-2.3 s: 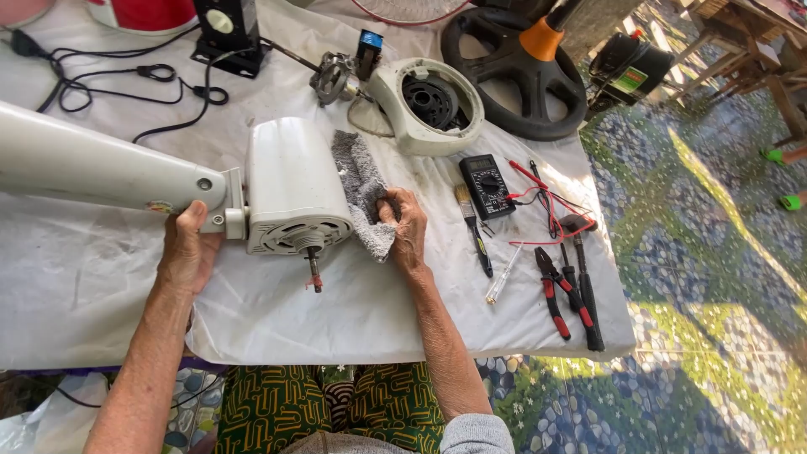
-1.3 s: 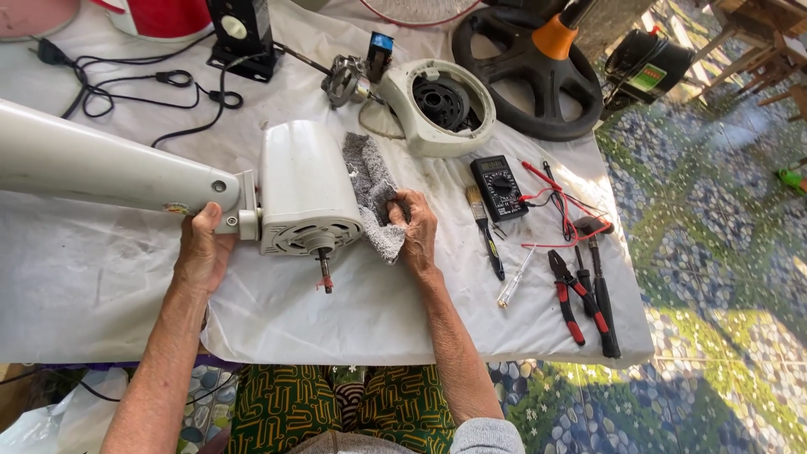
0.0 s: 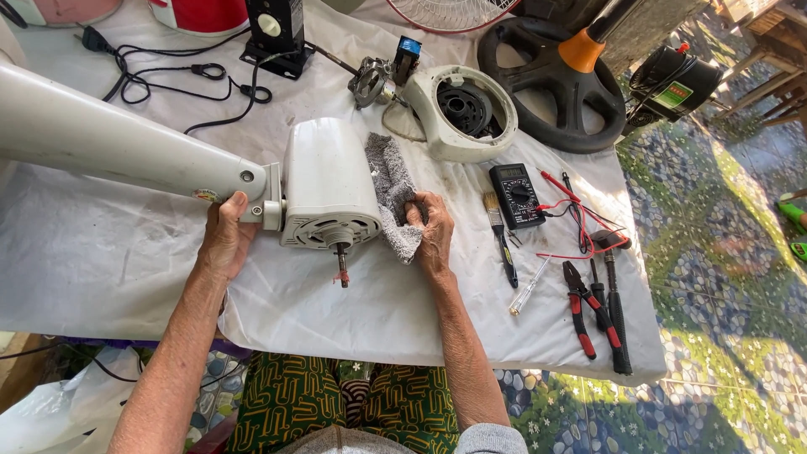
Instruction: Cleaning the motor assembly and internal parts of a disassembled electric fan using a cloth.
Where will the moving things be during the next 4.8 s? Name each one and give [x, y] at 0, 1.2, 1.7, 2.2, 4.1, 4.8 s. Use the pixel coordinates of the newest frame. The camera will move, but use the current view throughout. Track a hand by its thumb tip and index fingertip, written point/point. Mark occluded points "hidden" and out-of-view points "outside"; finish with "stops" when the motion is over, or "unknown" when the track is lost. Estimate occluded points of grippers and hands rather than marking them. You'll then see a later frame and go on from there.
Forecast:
grey cleaning cloth: [393, 197] [395, 198] [396, 188] [311, 153] [175, 147] [174, 153]
left hand: [242, 194]/[246, 175] [242, 200]/[256, 182] [246, 192]/[264, 184] [242, 199]/[262, 186] [268, 209]/[270, 194] [267, 209]/[268, 190]
right hand: [405, 204]/[406, 200] [407, 210]/[409, 202] [412, 202]/[411, 192] [330, 175]/[310, 159] [10, 138]/[4, 135] outside/[11, 133]

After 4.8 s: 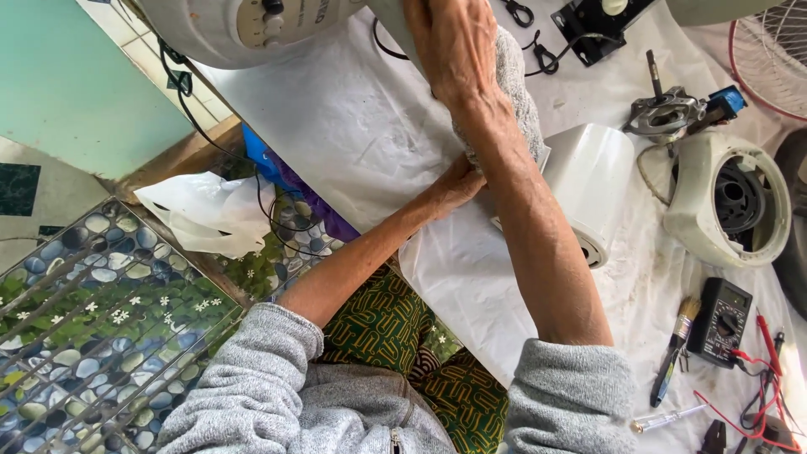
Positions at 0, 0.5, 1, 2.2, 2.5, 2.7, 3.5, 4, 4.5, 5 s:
grey cleaning cloth: [514, 91] [519, 117] [722, 186] [598, 271] [599, 272] [603, 271] [602, 272] [603, 264] [598, 269] [600, 271]
left hand: [497, 172]/[502, 153] [493, 160]/[497, 159] [514, 154]/[497, 151] [512, 151]/[490, 139] [503, 153]/[489, 139] [501, 155]/[492, 141] [502, 153]/[493, 139] [492, 154]/[491, 151] [510, 152]/[493, 148] [516, 153]/[497, 151]
right hand: outside [435, 52]/[482, 18] [780, 157]/outside [592, 235]/[603, 228] [593, 234]/[603, 229] stops

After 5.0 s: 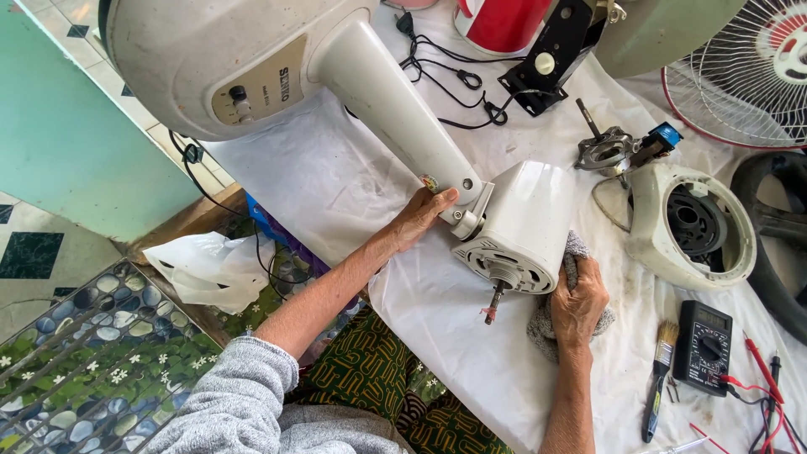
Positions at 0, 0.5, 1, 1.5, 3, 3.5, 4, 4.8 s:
left hand: [465, 186]/[456, 188] [462, 186]/[453, 194] [460, 189]/[452, 189] [458, 189]/[447, 185] [450, 188]/[442, 185] [453, 187]/[442, 183] [449, 188]/[439, 185] [446, 185]/[438, 184]

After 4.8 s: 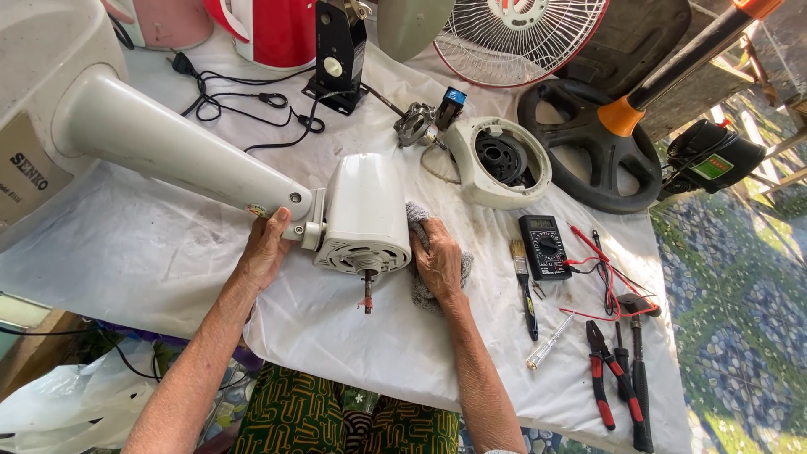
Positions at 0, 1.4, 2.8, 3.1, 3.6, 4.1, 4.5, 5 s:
left hand: [288, 207]/[286, 208] [271, 212]/[280, 205] stops

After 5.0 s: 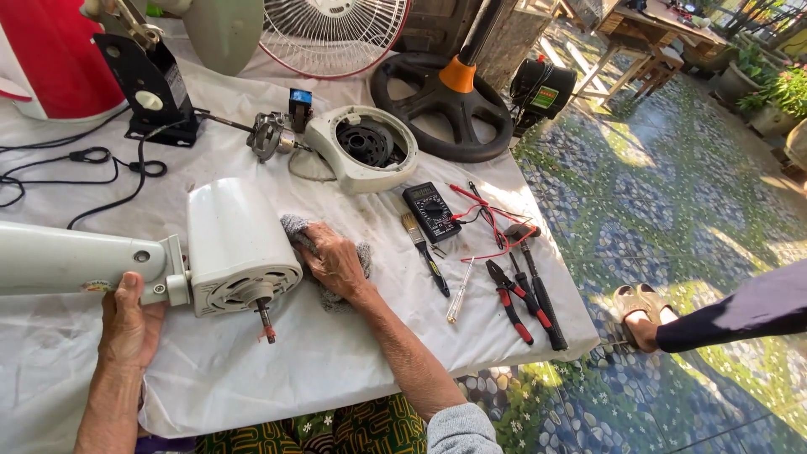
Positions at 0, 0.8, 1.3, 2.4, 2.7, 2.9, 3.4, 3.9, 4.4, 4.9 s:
left hand: [134, 276]/[148, 261] [141, 272]/[155, 258] [146, 263]/[148, 264] [158, 268]/[155, 268] [158, 265]/[156, 266] [156, 264]/[154, 265] [161, 266]/[159, 267] [153, 262]/[152, 264] [149, 263]/[154, 265] [145, 276]/[154, 269]

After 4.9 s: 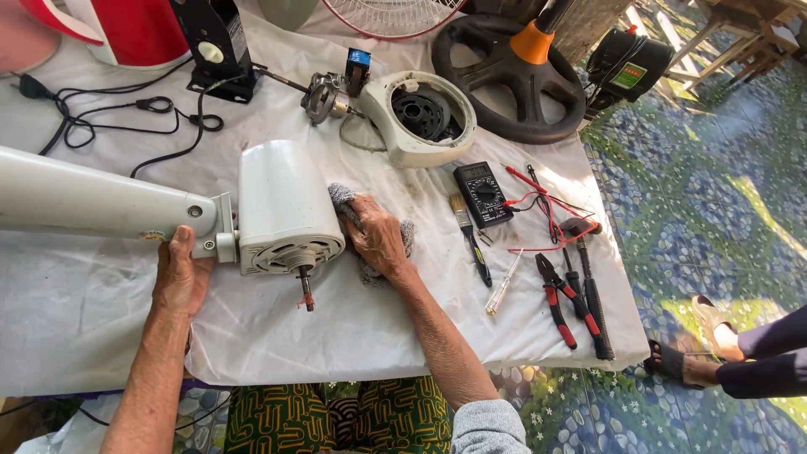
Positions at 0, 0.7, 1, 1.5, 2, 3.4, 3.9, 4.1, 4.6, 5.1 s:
left hand: [187, 226]/[196, 220] [195, 218]/[201, 215] [199, 218]/[202, 216] [204, 219]/[205, 216] [206, 216]/[207, 216] [207, 218]/[206, 216] [209, 219]/[207, 215] stops

